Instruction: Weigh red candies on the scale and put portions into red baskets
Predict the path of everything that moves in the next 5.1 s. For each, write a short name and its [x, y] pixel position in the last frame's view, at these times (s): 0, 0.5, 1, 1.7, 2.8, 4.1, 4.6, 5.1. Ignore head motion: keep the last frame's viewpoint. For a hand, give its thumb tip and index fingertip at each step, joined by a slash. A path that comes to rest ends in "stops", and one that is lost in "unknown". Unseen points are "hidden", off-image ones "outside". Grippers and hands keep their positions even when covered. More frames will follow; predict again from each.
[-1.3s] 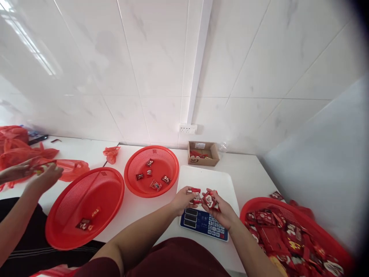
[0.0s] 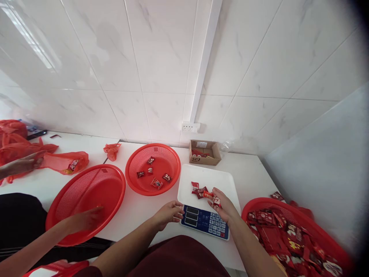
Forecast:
red plastic basket: [153, 169] [153, 169] [153, 169] [153, 169] [153, 169] [153, 169] [98, 212] [99, 195]
red plastic basket: [86, 205] [86, 205] [86, 205] [86, 205] [86, 205] [97, 174] [146, 158] [159, 167]
handful of small red candies: [205, 194] [203, 190] [198, 190] stops
left hand: [185, 208]/[183, 207] [184, 210]/[182, 208] [184, 212]/[182, 209] [189, 212]/[187, 211] [192, 190]/[187, 177] [127, 172]/[124, 167] [124, 177]/[132, 175] [136, 186]/[146, 181]
right hand: [211, 189]/[213, 188] [211, 185]/[214, 184] [208, 191]/[209, 188] [251, 215]/[252, 211] [242, 235]/[238, 223] unknown

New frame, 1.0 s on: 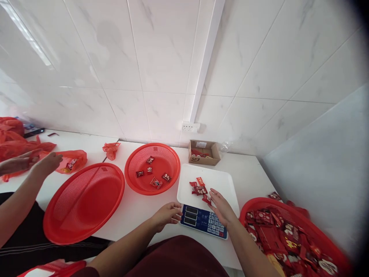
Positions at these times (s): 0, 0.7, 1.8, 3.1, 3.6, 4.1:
red plastic basket: [152, 168] [152, 168] [152, 168] [152, 168] [97, 211] [99, 194]
red plastic basket: [84, 203] [84, 203] [84, 203] [96, 173] [145, 157] [158, 167]
left hand: [184, 211]/[182, 209] [189, 212]/[187, 211] [192, 189]/[186, 176] [126, 171]/[123, 166] [124, 176]/[132, 174] [136, 185]/[146, 180]
right hand: [208, 190]/[209, 188] [250, 215]/[251, 211] [240, 235]/[237, 223] unknown

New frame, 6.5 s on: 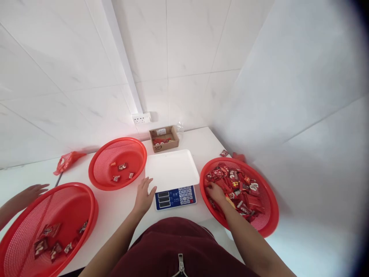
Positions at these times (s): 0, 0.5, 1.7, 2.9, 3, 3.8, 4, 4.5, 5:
handful of red candy packets: hidden [223, 185] [179, 166] [169, 172] [167, 172] [165, 177] stops
left hand: [154, 187]/[152, 180] [150, 188]/[149, 181] [145, 196]/[146, 190] [173, 179]/[171, 166] [172, 181]/[170, 168] [164, 190]/[163, 179] [160, 195]/[161, 186] [164, 194]/[165, 186] [163, 197]/[165, 189]
right hand: [208, 188]/[205, 185] [216, 187]/[219, 178] [179, 165]/[181, 164] [216, 186]/[216, 182] [220, 191]/[219, 187] [206, 184]/[207, 174] [208, 187]/[205, 180] [212, 186]/[210, 183] [215, 186]/[213, 184]

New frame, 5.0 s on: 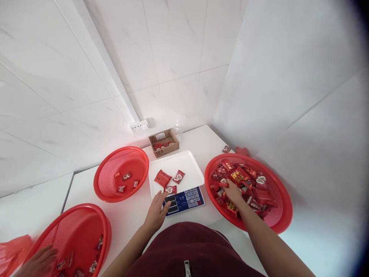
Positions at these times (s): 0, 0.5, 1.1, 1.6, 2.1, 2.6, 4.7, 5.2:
red plastic basket: [68, 246] [68, 246] [68, 246] [68, 246] [68, 246] [68, 246] [68, 246] outside
red plastic basket: [121, 174] [121, 174] [121, 174] [121, 174] [121, 174] [121, 174] [118, 179] [83, 185]
red and yellow candy packet: hidden [181, 196] [157, 209] [164, 212] [169, 217] [209, 185] hidden hidden
left hand: [169, 203]/[170, 194] [188, 207]/[180, 189] [161, 203]/[158, 199] [168, 209]/[165, 207] [165, 198]/[170, 205] [167, 201]/[169, 196] [102, 211]/[106, 200] outside
right hand: [221, 185]/[219, 182] [178, 195]/[179, 191] [177, 183]/[178, 176] [167, 199]/[167, 199] [165, 209]/[170, 219] [210, 188]/[206, 191] unknown

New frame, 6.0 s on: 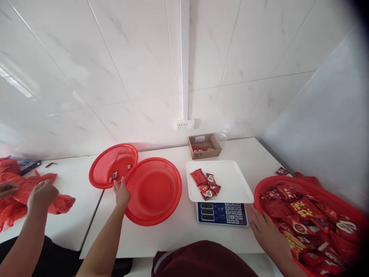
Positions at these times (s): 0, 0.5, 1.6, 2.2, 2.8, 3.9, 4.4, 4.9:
large red basket of candies: [308, 225] [308, 225] [308, 225] [308, 225] [308, 225] [308, 225] [308, 225] [327, 238]
handful of red candy packets: [205, 183] [205, 183] [205, 183] [209, 180] [201, 170] [155, 194] stops
left hand: [127, 191]/[122, 178] [211, 201]/[205, 180] [177, 165]/[175, 163] [218, 191]/[215, 175] [206, 169]/[207, 168] [204, 197]/[199, 185] [209, 204]/[202, 191] [220, 206]/[214, 194]

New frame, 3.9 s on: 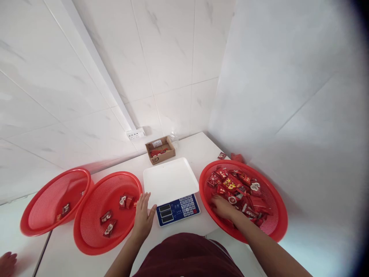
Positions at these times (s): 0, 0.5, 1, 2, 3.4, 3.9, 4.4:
large red basket of candies: [243, 202] [243, 202] [245, 203] [247, 203] [235, 190] stops
pair of red patterned candies: hidden hidden hidden [217, 181] [170, 180] stops
dark red candy packet: [222, 155] [222, 155] [222, 155] [222, 155] [222, 155] [216, 154] [210, 154]
left hand: [153, 205]/[150, 194] [158, 209]/[154, 199] [168, 208]/[165, 198] [184, 210]/[181, 199] [169, 204]/[171, 199] [164, 216]/[165, 212] [169, 216]/[170, 210]
right hand: [213, 206]/[209, 204] [213, 191]/[209, 181] [212, 181]/[212, 186] [215, 184]/[213, 183] [219, 164]/[216, 162] unknown

